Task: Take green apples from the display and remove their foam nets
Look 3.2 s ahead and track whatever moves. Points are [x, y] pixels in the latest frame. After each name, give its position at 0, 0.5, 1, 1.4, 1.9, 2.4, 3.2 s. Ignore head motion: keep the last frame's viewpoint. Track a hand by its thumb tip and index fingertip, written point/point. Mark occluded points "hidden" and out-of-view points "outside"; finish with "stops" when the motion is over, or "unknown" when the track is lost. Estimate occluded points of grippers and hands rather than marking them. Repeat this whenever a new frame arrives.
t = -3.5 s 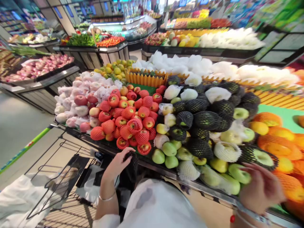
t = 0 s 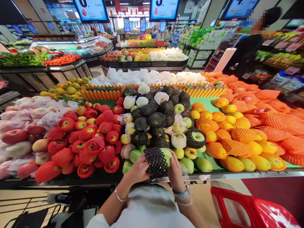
green apple: [162, 158] [154, 158] [154, 158] [160, 157] [154, 161] [156, 161] [152, 167]
left hand: [151, 171]/[156, 164] [150, 164]/[150, 153] [152, 165]/[148, 153] [134, 157]/[137, 153] [158, 172]/[153, 156] [164, 175]/[150, 151] [143, 155]/[150, 153]
right hand: [170, 156]/[165, 149] [159, 164]/[158, 150] [162, 158]/[159, 149] [164, 158]/[166, 146] [155, 166]/[158, 150] [169, 156]/[157, 148] [164, 164]/[154, 156]

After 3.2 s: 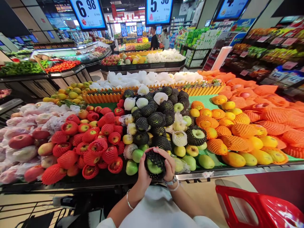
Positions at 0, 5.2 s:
green apple: [155, 164] [122, 176]
black foam net: [155, 164] [121, 177]
right hand: [165, 161]/[156, 153] [128, 181]/[119, 168]

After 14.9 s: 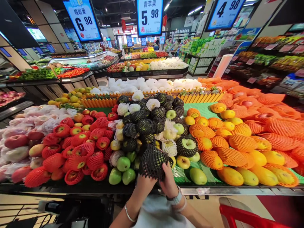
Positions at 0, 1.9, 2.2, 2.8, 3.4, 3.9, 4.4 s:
green apple: [154, 163] [149, 163] [155, 169] [161, 163] [141, 164] [149, 167] [151, 169]
black foam net: [153, 163] [148, 162] [154, 169] [160, 163] [141, 164] [149, 167] [151, 169]
left hand: [158, 172]/[161, 168] [145, 166]/[140, 157] [161, 183]/[150, 163] [153, 194]/[145, 160] [124, 159]/[135, 154] [133, 164]/[141, 158] [149, 167]/[150, 162]
right hand: [164, 163]/[158, 153] [160, 168]/[151, 156] [164, 156]/[153, 151] [171, 158]/[160, 152] [160, 174]/[160, 157] [163, 166]/[157, 164] [161, 162]/[155, 160]

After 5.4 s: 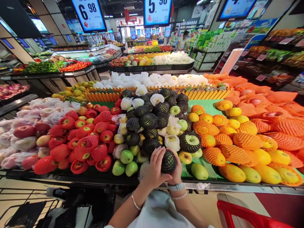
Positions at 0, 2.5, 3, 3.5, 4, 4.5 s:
green apple: [167, 161] [163, 137] stops
black foam net: [167, 161] [163, 137] stops
black foam net: hidden hidden hidden hidden [121, 152] [129, 157]

